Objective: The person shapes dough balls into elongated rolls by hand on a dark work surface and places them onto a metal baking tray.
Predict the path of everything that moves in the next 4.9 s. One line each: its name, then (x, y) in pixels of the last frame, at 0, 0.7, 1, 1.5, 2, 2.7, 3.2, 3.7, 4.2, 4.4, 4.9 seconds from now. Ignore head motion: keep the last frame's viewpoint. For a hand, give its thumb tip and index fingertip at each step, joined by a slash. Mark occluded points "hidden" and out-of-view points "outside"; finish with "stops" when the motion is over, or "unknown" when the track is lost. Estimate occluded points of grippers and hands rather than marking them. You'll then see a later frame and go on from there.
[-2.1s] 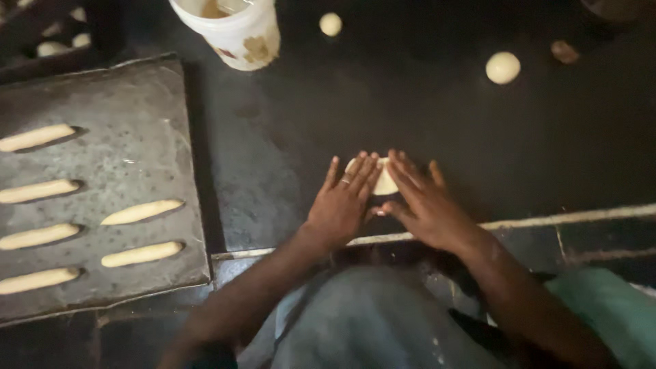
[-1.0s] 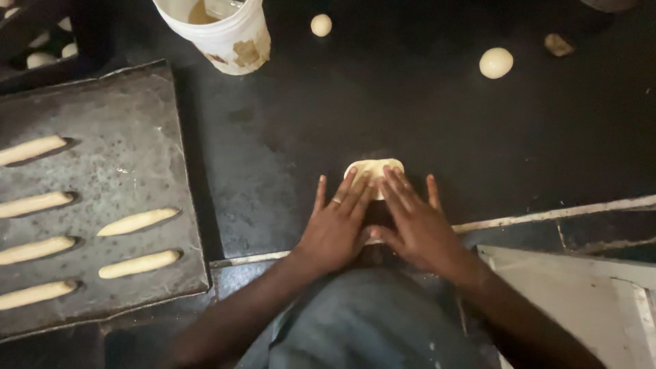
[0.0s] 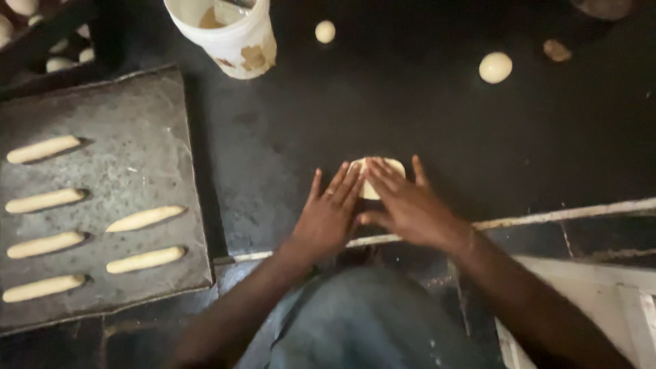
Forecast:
left hand: (363, 218)/(359, 175) (371, 226)/(370, 178) (371, 218)/(372, 181) (369, 210)/(365, 168) (366, 208)/(367, 170) (368, 231)/(369, 186) (360, 162)/(359, 155) (355, 177)/(363, 156) (368, 209)/(367, 183) (368, 209)/(367, 186) (372, 227)/(367, 186)
right hand: (360, 222)/(367, 168) (373, 226)/(378, 173) (376, 225)/(384, 174) (360, 218)/(376, 165) (367, 219)/(373, 168) (366, 238)/(377, 182) (378, 161)/(375, 158) (389, 164)/(377, 156) (388, 196)/(375, 176) (394, 190)/(377, 180) (384, 208)/(373, 185)

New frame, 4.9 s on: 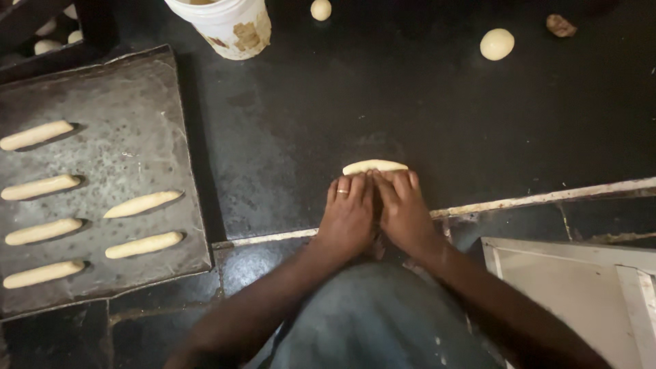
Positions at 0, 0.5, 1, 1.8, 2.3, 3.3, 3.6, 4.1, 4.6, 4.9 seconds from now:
pale piece of dough: (375, 167) (371, 169) (372, 176) (372, 176) (374, 179) (381, 149) (380, 130) (382, 122) (386, 121) (381, 125)
left hand: (372, 215)/(368, 173) (375, 216)/(368, 170) (374, 230)/(369, 182) (376, 227)/(367, 181) (373, 222)/(368, 185) (381, 154)/(375, 116) (376, 104)/(365, 63) (376, 93)/(365, 54) (381, 98)/(367, 54) (385, 126)/(369, 88)
right hand: (384, 195)/(374, 172) (380, 197)/(372, 173) (387, 205)/(376, 180) (379, 211)/(375, 184) (373, 216)/(375, 185) (375, 163)/(387, 121) (376, 104)/(389, 68) (376, 90)/(389, 53) (379, 93)/(388, 54) (379, 129)/(387, 85)

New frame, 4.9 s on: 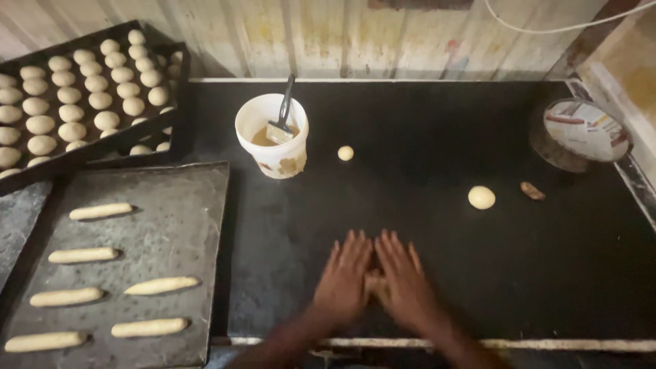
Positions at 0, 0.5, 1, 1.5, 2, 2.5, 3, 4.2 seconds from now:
pale piece of dough: (374, 277) (375, 282) (373, 279) (374, 285) (372, 284) (365, 303) (385, 299) (366, 271)
left hand: (377, 278)/(367, 243) (368, 283)/(363, 246) (368, 279)/(361, 241) (367, 284)/(361, 247) (365, 292)/(359, 253) (354, 333)/(353, 286) (387, 308)/(384, 290) (361, 250)/(352, 218)
right hand: (372, 281)/(382, 244) (369, 285)/(382, 245) (370, 277)/(383, 236) (371, 285)/(385, 248) (370, 292)/(380, 250) (409, 291)/(414, 262) (430, 312)/(424, 298) (358, 244)/(371, 215)

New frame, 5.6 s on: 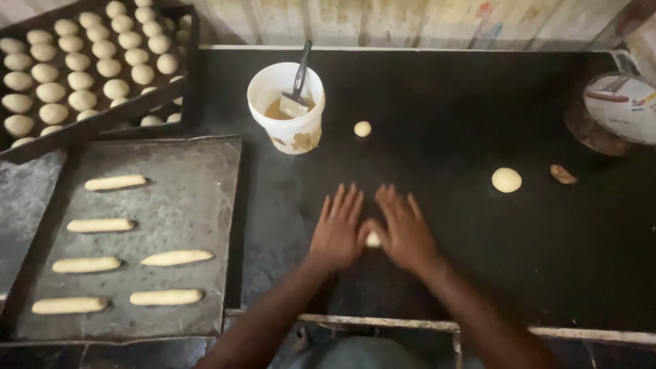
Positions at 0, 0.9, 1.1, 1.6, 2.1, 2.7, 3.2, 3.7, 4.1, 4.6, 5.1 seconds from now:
pale piece of dough: (373, 240) (378, 261) (376, 266) (393, 277) (375, 271) (377, 273) (378, 245) (379, 245) (381, 289) (379, 266) (379, 267)
left hand: (368, 226)/(359, 195) (372, 294)/(369, 250) (378, 289)/(378, 249) (381, 274)/(374, 258) (359, 279)/(361, 248) (358, 264)/(359, 249) (383, 240)/(374, 208) (378, 242)/(369, 208) (378, 296)/(372, 256) (374, 279)/(371, 241) (373, 278)/(368, 243)
right hand: (370, 224)/(381, 193) (382, 276)/(394, 233) (435, 253)/(437, 238) (421, 279)/(422, 259) (378, 293)/(392, 260) (412, 257)/(412, 246) (376, 241)/(387, 211) (378, 244)/(390, 211) (373, 304)/(389, 262) (374, 282)/(386, 243) (376, 285)/(387, 244)

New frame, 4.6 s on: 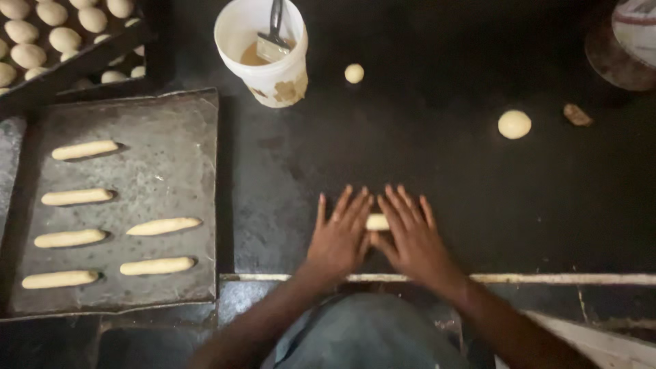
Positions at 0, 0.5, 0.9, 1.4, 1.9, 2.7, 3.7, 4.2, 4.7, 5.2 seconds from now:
pale piece of dough: (376, 222) (376, 223) (377, 220) (376, 211) (373, 223) (364, 248) (169, 209) (169, 205) (163, 204) (171, 206)
left hand: (371, 235)/(368, 196) (370, 234)/(365, 198) (371, 230)/(366, 195) (374, 229)/(367, 190) (327, 227)/(321, 203) (345, 244)/(348, 239) (159, 218)/(165, 210) (155, 212)/(161, 203) (126, 211)/(129, 191) (142, 217)/(148, 203)
right hand: (372, 239)/(384, 197) (374, 241)/(384, 198) (376, 235)/(385, 195) (375, 223)/(385, 182) (424, 226)/(425, 209) (375, 244)/(366, 235) (180, 218)/(178, 204) (184, 211)/(176, 194) (216, 191)/(209, 179) (211, 205)/(207, 197)

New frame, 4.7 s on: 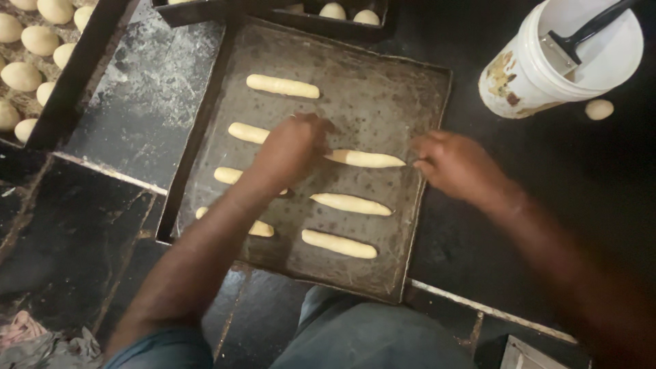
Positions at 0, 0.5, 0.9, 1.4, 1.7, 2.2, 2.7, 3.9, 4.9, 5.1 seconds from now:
pale piece of dough: (365, 159) (364, 161) (362, 158) (538, 247) (581, 271) (592, 256) (587, 218) (587, 221) (575, 246) (579, 248)
left hand: (324, 151)/(332, 130) (326, 159)/(336, 148) (330, 162)/(333, 146) (488, 226)/(498, 220) (543, 260)/(549, 257) (568, 247)/(573, 212) (592, 205)/(594, 165) (584, 216)/(588, 181) (531, 226)/(535, 202) (548, 252)/(567, 227)
right hand: (420, 165)/(414, 148) (397, 174)/(396, 164) (393, 169)/(394, 160) (576, 271)/(568, 254) (607, 287)/(605, 274) (589, 257)/(601, 222) (589, 204)/(613, 171) (585, 215)/(606, 181) (635, 255)/(634, 241) (583, 261)/(598, 235)

